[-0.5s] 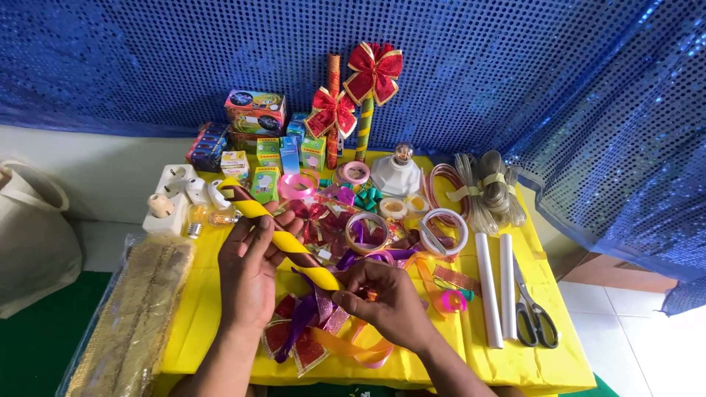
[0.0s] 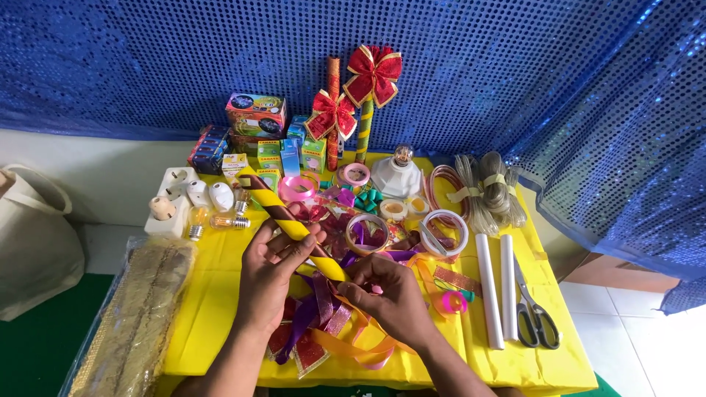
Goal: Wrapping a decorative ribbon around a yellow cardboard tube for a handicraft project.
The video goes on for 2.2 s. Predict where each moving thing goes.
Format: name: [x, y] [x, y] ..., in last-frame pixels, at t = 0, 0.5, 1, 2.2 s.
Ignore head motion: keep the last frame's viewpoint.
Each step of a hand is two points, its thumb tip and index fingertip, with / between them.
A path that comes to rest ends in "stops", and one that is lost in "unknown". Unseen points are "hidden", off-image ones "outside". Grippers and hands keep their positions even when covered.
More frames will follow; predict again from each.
yellow and brown striped ribbon-wrapped tube: [295, 229] [311, 223] [305, 226] [312, 226]
left hand: [312, 242]/[300, 210] [330, 248]/[332, 234] [324, 246]/[323, 228] [339, 264]/[331, 246]

